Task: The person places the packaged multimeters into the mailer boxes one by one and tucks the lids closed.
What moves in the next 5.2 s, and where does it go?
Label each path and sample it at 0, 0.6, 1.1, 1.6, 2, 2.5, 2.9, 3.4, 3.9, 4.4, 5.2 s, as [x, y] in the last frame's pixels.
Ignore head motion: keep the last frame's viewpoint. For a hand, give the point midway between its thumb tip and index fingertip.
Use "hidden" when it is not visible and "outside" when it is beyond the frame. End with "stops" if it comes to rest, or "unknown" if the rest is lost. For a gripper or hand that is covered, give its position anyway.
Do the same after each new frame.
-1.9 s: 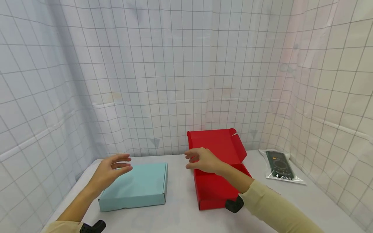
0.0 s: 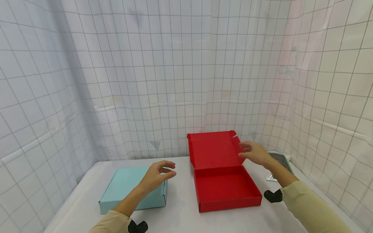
green multimeter in plastic bag: [281, 163] [281, 163] [281, 163] [278, 165] [278, 165] [278, 164] [278, 160] [276, 154] [274, 149] [271, 147] [261, 149]
left hand: [170, 169] [185, 175] [192, 185] [193, 189] stops
right hand: [232, 149] [250, 151] [265, 158] [271, 169] [276, 172] [277, 171] [279, 166] [278, 159] [278, 154] [275, 153] [264, 154]

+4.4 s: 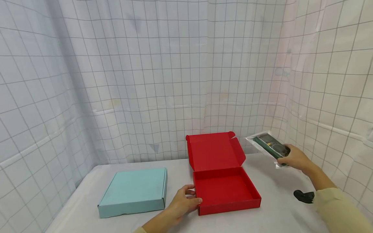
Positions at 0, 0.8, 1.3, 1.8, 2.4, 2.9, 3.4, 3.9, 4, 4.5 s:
green multimeter in plastic bag: [270, 147] [260, 150] [244, 156] [234, 169] [227, 183] [220, 184] [219, 187] stops
right hand: [274, 153] [263, 154] [248, 159] [238, 171] [230, 180] [221, 183] [221, 186] stops

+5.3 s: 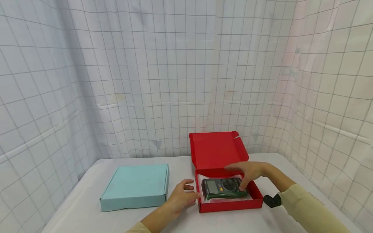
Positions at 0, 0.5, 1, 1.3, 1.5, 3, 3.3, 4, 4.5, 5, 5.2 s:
left hand: [191, 186] [185, 175] [178, 162] [175, 157] [175, 153] [189, 152] [190, 152] [191, 154] [191, 156] [192, 159] [192, 160]
right hand: [225, 179] [226, 166] [230, 153] [234, 149] [237, 146] [234, 148] [234, 148] [235, 150] [235, 152] [237, 155] [239, 156]

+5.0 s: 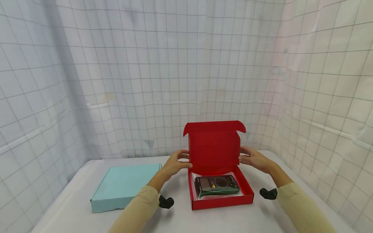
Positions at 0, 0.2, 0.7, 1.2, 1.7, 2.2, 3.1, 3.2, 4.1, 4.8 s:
red mailer box: [217, 170] [217, 170] [219, 172] [220, 176] [221, 178] [221, 180] [222, 183] [222, 184] stops
left hand: [185, 158] [186, 159] [187, 163] [186, 169] [186, 171] [184, 167] [185, 168] [185, 168] [186, 173] [187, 177]
right hand: [229, 153] [231, 154] [232, 156] [233, 161] [236, 160] [239, 158] [241, 164] [240, 165] [239, 172] [238, 176]

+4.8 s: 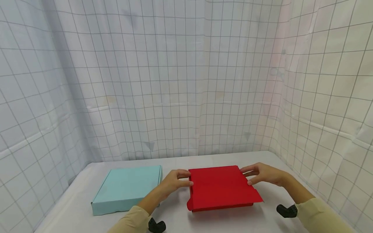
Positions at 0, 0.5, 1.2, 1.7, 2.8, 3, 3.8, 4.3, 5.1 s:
left hand: [187, 178] [187, 179] [188, 181] [184, 189] [187, 209] [187, 209] [188, 202] [197, 199] [197, 200]
right hand: [238, 177] [237, 178] [236, 182] [234, 184] [232, 188] [232, 189] [237, 183] [245, 197] [247, 202]

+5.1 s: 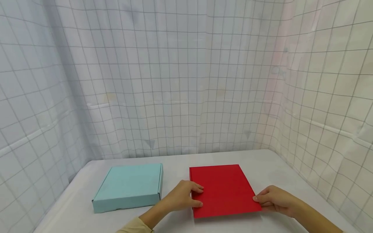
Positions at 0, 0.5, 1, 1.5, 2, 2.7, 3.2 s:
left hand: [197, 198] [197, 197] [198, 198] [193, 197] [190, 204] stops

